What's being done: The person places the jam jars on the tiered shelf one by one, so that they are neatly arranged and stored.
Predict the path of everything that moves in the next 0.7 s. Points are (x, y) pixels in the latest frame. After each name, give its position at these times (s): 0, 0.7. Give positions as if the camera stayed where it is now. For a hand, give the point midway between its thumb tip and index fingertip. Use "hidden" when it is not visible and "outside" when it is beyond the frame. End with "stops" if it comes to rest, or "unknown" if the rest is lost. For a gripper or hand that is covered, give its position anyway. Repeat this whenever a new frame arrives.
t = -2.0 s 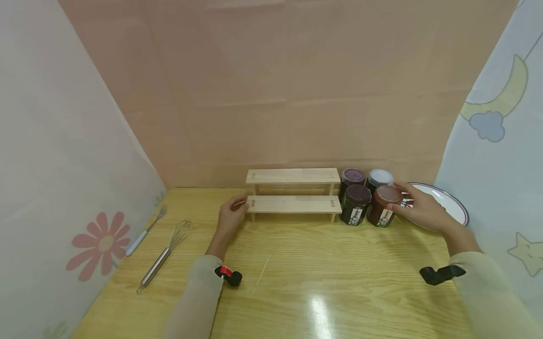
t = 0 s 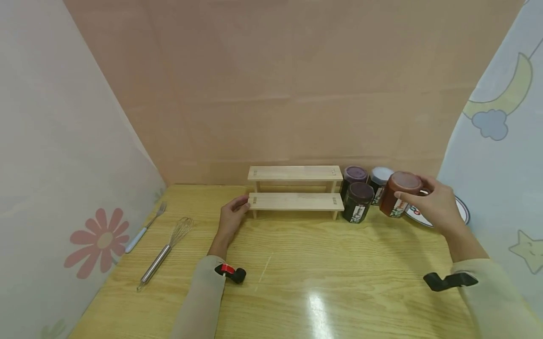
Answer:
red jam jar: (399, 194) (386, 174)
right hand: (411, 185) (397, 160)

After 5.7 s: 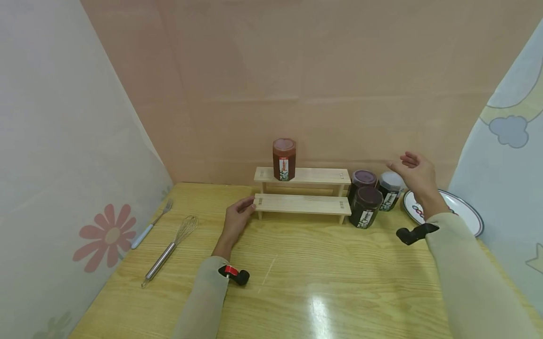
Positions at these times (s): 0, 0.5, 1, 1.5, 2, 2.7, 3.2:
dark jam jar with white lid: (389, 190) (389, 190) (389, 191) (390, 192) (394, 189) (402, 171) (389, 161)
right hand: (405, 155) (408, 173) (401, 180) (402, 181) (406, 177) (415, 156) (399, 145)

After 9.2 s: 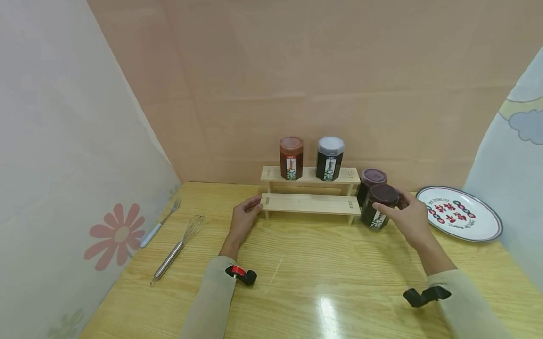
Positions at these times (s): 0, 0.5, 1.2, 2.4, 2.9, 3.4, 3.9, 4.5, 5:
dark jam jar with dark brown lid: (378, 207) (382, 196) (349, 189) (301, 192) (296, 191) (295, 191) (291, 189) stops
right hand: (390, 196) (393, 185) (357, 178) (303, 182) (299, 183) (302, 182) (299, 179) (301, 179) (345, 167)

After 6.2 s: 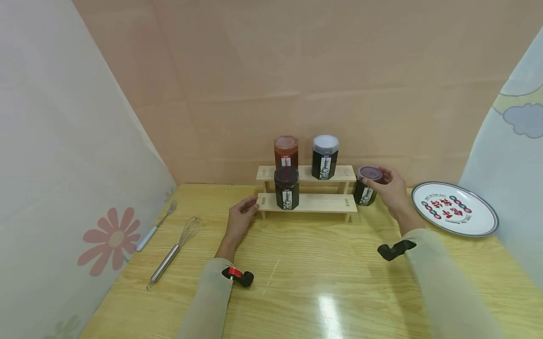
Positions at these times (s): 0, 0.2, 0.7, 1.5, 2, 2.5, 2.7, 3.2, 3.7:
dark jam jar with purple lid: (367, 186) (368, 186) (368, 187) (377, 187) (379, 190) (369, 194) (362, 193) (345, 193) (332, 191)
right hand: (379, 172) (378, 175) (378, 176) (389, 175) (392, 178) (381, 181) (375, 182) (355, 181) (340, 180)

